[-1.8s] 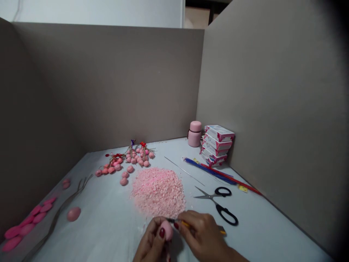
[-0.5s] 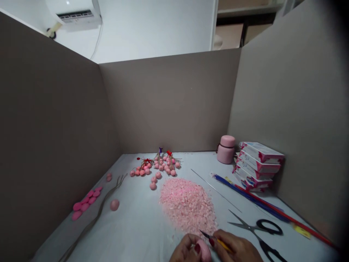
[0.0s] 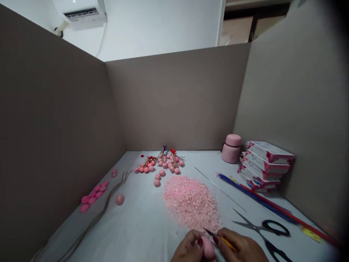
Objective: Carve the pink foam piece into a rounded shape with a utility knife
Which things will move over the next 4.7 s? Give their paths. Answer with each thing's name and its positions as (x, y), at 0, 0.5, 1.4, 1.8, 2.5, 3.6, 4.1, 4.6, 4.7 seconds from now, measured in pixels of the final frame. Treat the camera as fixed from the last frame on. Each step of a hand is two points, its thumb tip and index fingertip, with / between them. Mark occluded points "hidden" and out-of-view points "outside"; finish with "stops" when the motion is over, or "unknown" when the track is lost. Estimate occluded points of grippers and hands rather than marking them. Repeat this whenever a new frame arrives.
yellow utility knife: hidden (229, 244) (234, 260) (234, 261) (234, 243) (238, 258) (236, 261) (238, 251) (235, 259)

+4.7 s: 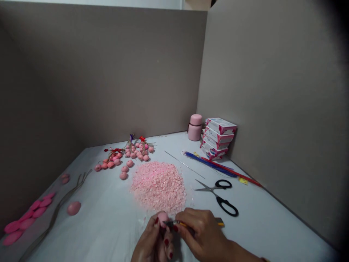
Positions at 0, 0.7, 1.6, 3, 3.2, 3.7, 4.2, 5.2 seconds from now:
pink foam ball: (162, 219) (165, 221) (166, 222) (164, 220) (168, 225) (165, 221) (166, 223) (165, 220)
yellow utility knife: (193, 223) (197, 213) (197, 213) (194, 224) (196, 213) (193, 225) (198, 213) (197, 215)
left hand: (162, 218)/(165, 221) (164, 220)/(166, 225) (166, 220)/(167, 226) (164, 221)/(166, 223) (166, 220)/(169, 228) (164, 221)/(167, 221) (165, 224)/(167, 233) (164, 219)/(167, 224)
right hand: (177, 224)/(177, 233) (179, 210)/(180, 219) (180, 210)/(180, 219) (176, 224)/(177, 232) (180, 211)/(181, 221) (176, 226)/(180, 238) (181, 210)/(182, 220) (181, 209)/(181, 219)

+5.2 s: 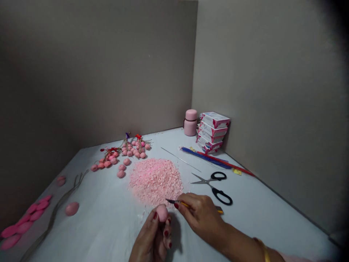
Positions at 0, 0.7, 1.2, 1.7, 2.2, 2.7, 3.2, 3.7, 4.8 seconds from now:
yellow utility knife: (193, 206) (191, 212) (189, 217) (189, 215) (195, 204) (189, 215) (189, 217) (192, 208) (189, 217)
left hand: (161, 213)/(164, 217) (162, 213)/(165, 221) (160, 214)/(163, 220) (163, 214)/(164, 214) (161, 213)/(165, 210) (163, 214)/(163, 208) (164, 215)/(164, 208) (163, 214)/(163, 215) (158, 212)/(165, 216)
right hand: (177, 202)/(178, 212) (175, 212)/(179, 223) (173, 219)/(178, 230) (173, 218)/(177, 227) (177, 203)/(179, 213) (173, 216)/(175, 226) (173, 219)/(177, 229) (177, 205)/(180, 216) (172, 222)/(177, 229)

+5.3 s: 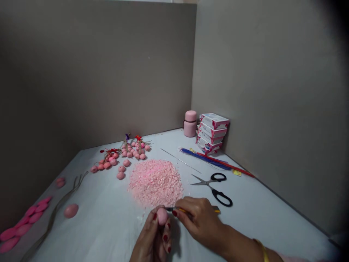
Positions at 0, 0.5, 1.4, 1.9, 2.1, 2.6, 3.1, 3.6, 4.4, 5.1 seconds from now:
left hand: (160, 214)/(164, 216) (163, 216)/(166, 224) (168, 220)/(170, 213) (165, 220)/(169, 208) (164, 217)/(163, 205) (167, 216)/(162, 205) (164, 214)/(161, 204) (167, 216)/(162, 208) (167, 215)/(165, 207) (166, 215)/(164, 204)
right hand: (175, 209)/(179, 219) (176, 208)/(180, 221) (176, 203)/(177, 211) (175, 204)/(177, 212) (175, 204)/(178, 215) (174, 219)/(177, 228) (174, 217)/(177, 226) (174, 217)/(179, 226) (174, 216)/(178, 225) (176, 206)/(180, 217)

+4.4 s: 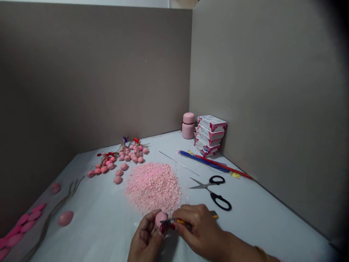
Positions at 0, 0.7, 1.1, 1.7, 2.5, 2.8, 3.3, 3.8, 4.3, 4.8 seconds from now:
pink foam ball: (161, 220) (161, 220) (162, 221) (162, 220) (160, 220) (161, 224) (162, 220) (168, 231) (161, 220) (162, 219)
yellow utility knife: (188, 220) (192, 214) (190, 220) (191, 214) (190, 217) (190, 217) (189, 220) (193, 209) (189, 221) (189, 220)
right hand: (172, 222)/(176, 232) (174, 211)/(178, 224) (172, 223)/(175, 231) (175, 211)/(178, 223) (173, 217)/(179, 230) (175, 214)/(180, 225) (173, 221)/(174, 231) (176, 210)/(179, 221) (171, 225)/(175, 235) (172, 226)/(177, 235)

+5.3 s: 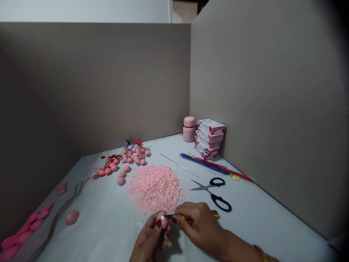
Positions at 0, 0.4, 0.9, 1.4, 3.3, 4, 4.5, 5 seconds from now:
pink foam ball: (162, 221) (163, 219) (164, 222) (168, 225) (192, 238) (108, 165) (149, 207) (154, 215)
yellow utility knife: (190, 216) (190, 219) (191, 216) (192, 213) (193, 199) (192, 190) (187, 200) (186, 206)
left hand: (165, 221)/(167, 218) (166, 220)/(170, 217) (165, 222)/(167, 216) (167, 224)/(170, 224) (196, 241)/(195, 239) (110, 165)/(109, 162) (153, 207)/(156, 204) (154, 214)/(157, 219)
right hand: (174, 214)/(179, 227) (173, 222)/(178, 232) (175, 214)/(178, 225) (176, 212)/(179, 223) (178, 195)/(181, 198) (177, 189)/(180, 190) (175, 197)/(178, 205) (173, 203)/(176, 210)

